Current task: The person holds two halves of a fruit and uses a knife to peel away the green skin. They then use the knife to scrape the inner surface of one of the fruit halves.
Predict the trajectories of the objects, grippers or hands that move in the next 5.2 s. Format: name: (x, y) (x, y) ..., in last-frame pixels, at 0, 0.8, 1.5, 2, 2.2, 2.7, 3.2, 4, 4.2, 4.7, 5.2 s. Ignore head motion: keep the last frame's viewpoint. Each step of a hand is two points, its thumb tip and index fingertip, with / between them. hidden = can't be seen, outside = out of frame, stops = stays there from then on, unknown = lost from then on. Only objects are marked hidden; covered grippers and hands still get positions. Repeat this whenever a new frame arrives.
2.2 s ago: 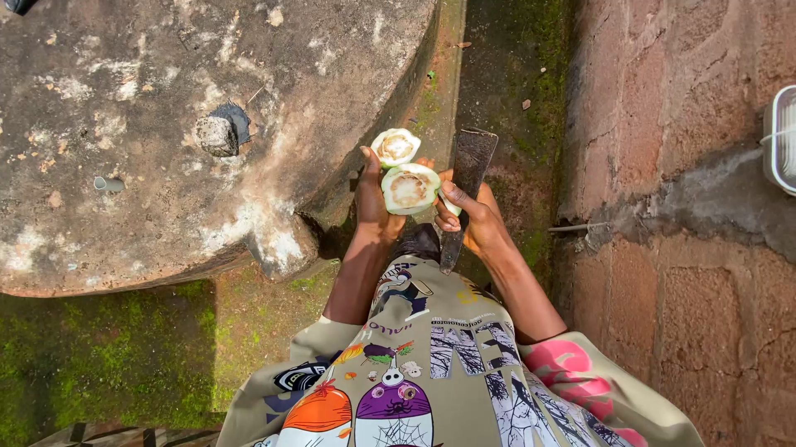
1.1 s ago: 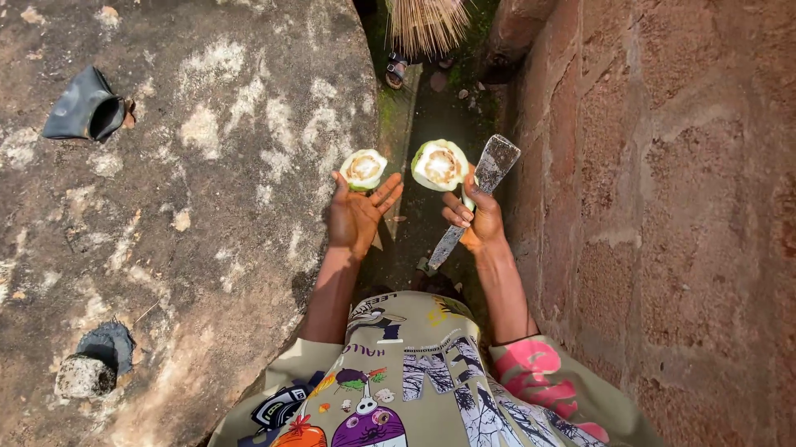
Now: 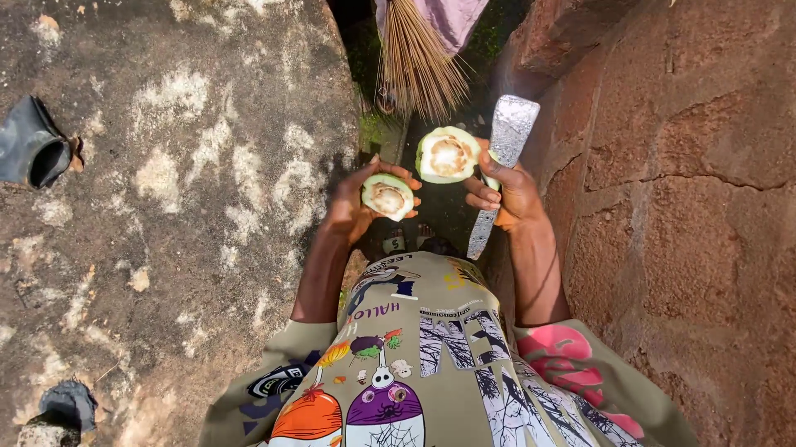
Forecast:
smaller green fruit half: (387, 196) (412, 186) (368, 141) (398, 136) (393, 145) (391, 155) (389, 166) (382, 164) (384, 161) (382, 158) (375, 150)
larger green fruit half: (448, 155) (440, 148) (399, 179) (420, 184) (417, 186) (417, 187) (411, 187) (406, 189) (406, 186) (407, 180) (400, 176)
broad metal knife: (500, 171) (494, 149) (448, 173) (454, 165) (450, 169) (455, 176) (457, 174) (448, 154) (447, 148) (440, 149) (430, 147)
green fruit peel slice: (491, 178) (485, 151) (440, 177) (448, 172) (445, 175) (447, 180) (444, 181) (434, 168) (434, 162) (433, 167) (428, 166)
left hand: (375, 159)/(403, 174) (397, 142)/(422, 156) (338, 140)/(355, 125) (368, 136)/(387, 120) (363, 147)/(387, 132) (357, 156)/(388, 140) (360, 173)/(384, 159) (351, 172)/(375, 154) (352, 168)/(375, 148) (354, 164)/(368, 152) (343, 160)/(378, 147)
right hand: (488, 157)/(474, 143) (474, 135)/(456, 130) (425, 167)/(415, 166) (434, 159)/(426, 166) (432, 162)/(432, 170) (434, 166)/(434, 176) (431, 167)/(428, 176) (428, 153)/(416, 166) (424, 150)/(413, 159) (427, 160)/(416, 161) (425, 164)/(407, 163)

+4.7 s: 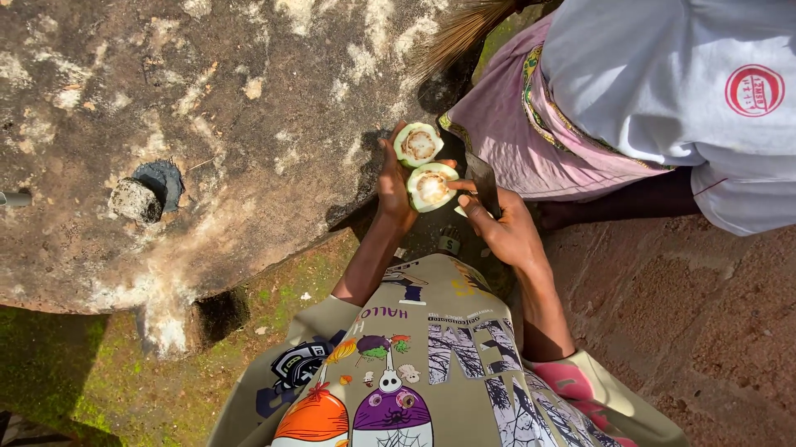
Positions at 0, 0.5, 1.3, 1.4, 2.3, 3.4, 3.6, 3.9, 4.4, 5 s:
smaller green fruit half: (417, 144) (413, 129) (395, 144) (395, 153) (395, 177) (386, 181) (387, 181) (390, 181) stops
larger green fruit half: (432, 186) (427, 175) (412, 188) (411, 195) (409, 220) stops
broad metal knife: (483, 192) (472, 185) (496, 175) (495, 180) (448, 183) (438, 190) (438, 192) (438, 190) (439, 191) (444, 193)
green fruit peel slice: (463, 210) (457, 208) (475, 179) (482, 181) (427, 195) (420, 191) (420, 192) (423, 198) stops
left hand: (378, 145)/(405, 121) (367, 131)/(420, 120) (391, 154)/(386, 119) (399, 164)/(388, 127) (419, 198)/(397, 152) (417, 197)/(386, 159) (414, 197)/(383, 158) (417, 200)/(385, 160) (420, 202)/(389, 159) (416, 206)/(392, 162)
right hand: (459, 200)/(448, 188) (454, 205)/(435, 188) (470, 156)/(467, 166) (478, 154)/(475, 168) (416, 173)/(427, 183) (433, 202)/(446, 172) (438, 204)/(446, 176) (436, 204)/(443, 178) (425, 204)/(439, 181) (429, 201)/(431, 182)

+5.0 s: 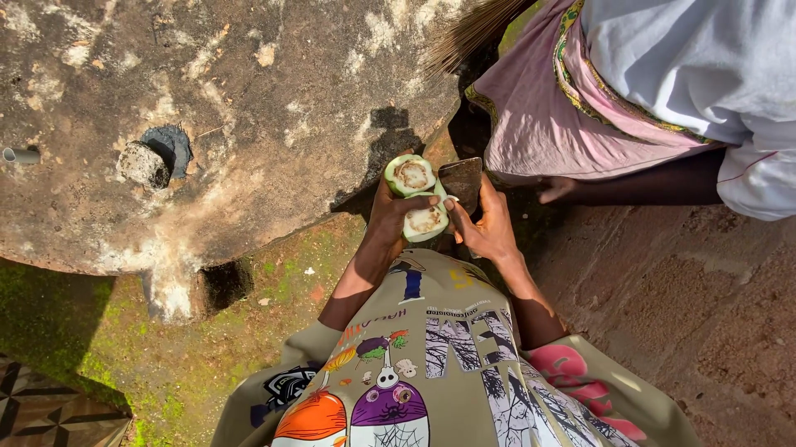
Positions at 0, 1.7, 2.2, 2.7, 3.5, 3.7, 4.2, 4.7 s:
smaller green fruit half: (410, 175) (402, 158) (406, 159) (408, 156) (406, 164) (411, 165) (405, 168) (405, 169)
larger green fruit half: (425, 220) (412, 209) (415, 211) (414, 207) (412, 215) stops
broad metal knife: (463, 191) hidden hidden (656, 304) (499, 169) (495, 168) (507, 156) (488, 154)
green fruit peel slice: (445, 197) (435, 174) (438, 178) (438, 180) (447, 169) (441, 157) (459, 149) (437, 151)
left hand: (432, 201)/(410, 153) (424, 191)/(405, 132) (425, 194)/(408, 131) (426, 194)/(409, 129) (424, 196)/(410, 135) (424, 197)/(413, 136) (416, 196)/(408, 139) (418, 197)/(407, 141)

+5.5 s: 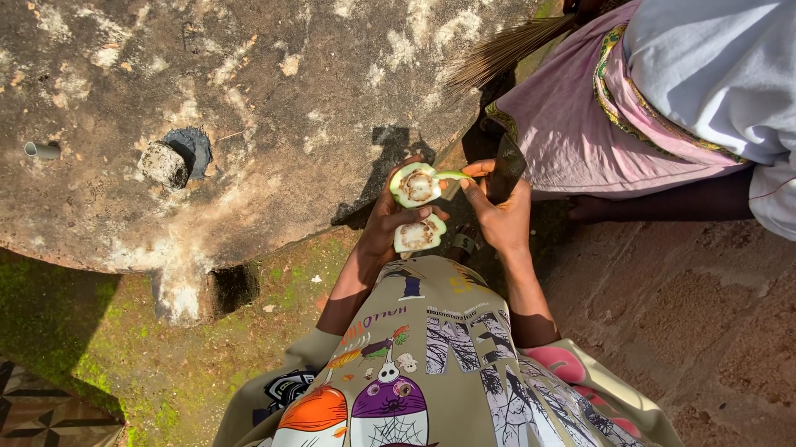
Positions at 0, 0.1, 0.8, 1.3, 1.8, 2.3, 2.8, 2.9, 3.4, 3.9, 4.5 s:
smaller green fruit half: (414, 185) (415, 185) (410, 183) (406, 181) (408, 175) (415, 170) (409, 170) (400, 166) (397, 141) (391, 136) (376, 140)
larger green fruit half: (418, 233) (418, 235) (418, 230) (412, 231) (413, 228) (410, 223) (404, 219) (404, 208) (395, 191) (398, 186) (398, 197)
broad metal knife: (504, 176) (502, 176) (494, 172) (497, 176) (503, 184) (506, 190) (508, 180) (507, 179) (489, 215) (503, 197) (535, 186)
green fruit peel slice: (451, 175) (450, 175) (436, 177) (449, 179) (447, 183) (460, 182) (456, 171) (451, 175) (447, 197) (451, 191) (478, 176)
left hand: (428, 211)/(420, 157) (428, 212)/(421, 157) (424, 204)/(414, 157) (375, 180)/(411, 160) (374, 170)/(423, 169) (392, 178)/(409, 153) (383, 172)/(410, 153) (376, 161)/(402, 151) (359, 140)/(402, 128) (356, 138)/(403, 124) (337, 147)/(375, 116)
right hand: (463, 182)/(467, 174) (462, 181)/(465, 173) (453, 179)/(454, 169) (462, 179)/(463, 173) (466, 187)/(471, 179) (474, 186)/(475, 183) (470, 179)/(475, 175) (467, 181)/(471, 178) (462, 204)/(461, 198) (467, 193)/(469, 189) (492, 181)/(497, 176)

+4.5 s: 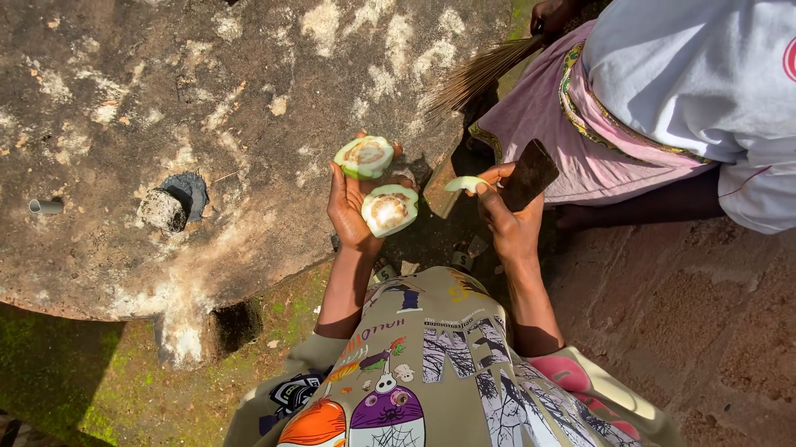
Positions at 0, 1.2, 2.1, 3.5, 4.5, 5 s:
smaller green fruit half: (364, 156) (373, 200) (339, 213) (385, 196) stops
larger green fruit half: (389, 210) (388, 248) (363, 253) (388, 250) (381, 253) (382, 243)
broad metal knife: (520, 189) (484, 217) (471, 152) (439, 191) (463, 197) (480, 197)
green fruit peel slice: (465, 184) (440, 229) (432, 134) (403, 190) (412, 197) (422, 203)
left hand: (327, 166)/(362, 134) (345, 202)/(379, 183) (311, 222)/(333, 192) (383, 224)/(372, 169) (374, 230)/(367, 170) (361, 212)/(373, 177)
right hand: (478, 187)/(483, 182) (457, 224)/(457, 216) (455, 138)/(454, 126) (423, 203)/(423, 183) (427, 200)/(429, 186) (438, 213)/(442, 204)

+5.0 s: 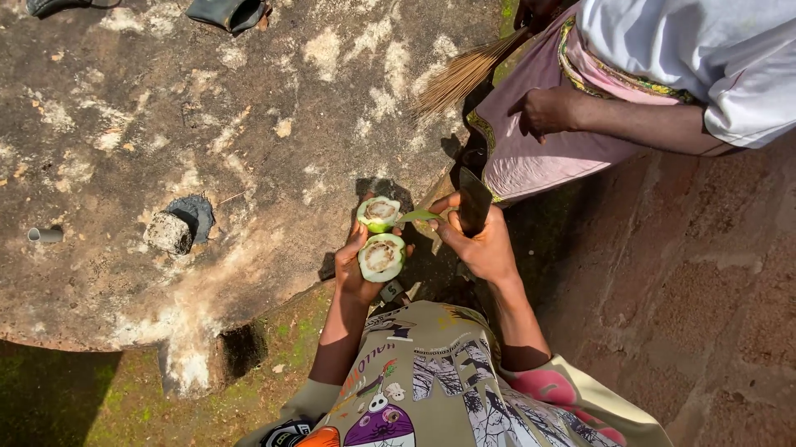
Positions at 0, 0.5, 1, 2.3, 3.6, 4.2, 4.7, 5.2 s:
smaller green fruit half: (379, 214) (378, 210) (384, 217) (382, 231) stops
larger green fruit half: (382, 257) (384, 257) (388, 269) (386, 280) stops
broad metal knife: (473, 207) (494, 217) (489, 210) (476, 225) (473, 249) (469, 253) (461, 254) (464, 230)
green fruit peel slice: (418, 216) (434, 218) (434, 221) (415, 220) (423, 254) (426, 277) (420, 282) (417, 244)
left hand: (361, 227)/(372, 195) (365, 228)/(369, 192) (378, 246)/(368, 189) (382, 265)/(370, 199) (383, 263)/(366, 199) stops
right hand: (434, 225)/(437, 216) (456, 225)/(460, 213) (457, 221)/(458, 214) (431, 225)/(439, 216) (433, 251)/(436, 243) (437, 273)/(435, 263) (434, 280)/(431, 269) (431, 247)/(433, 240)

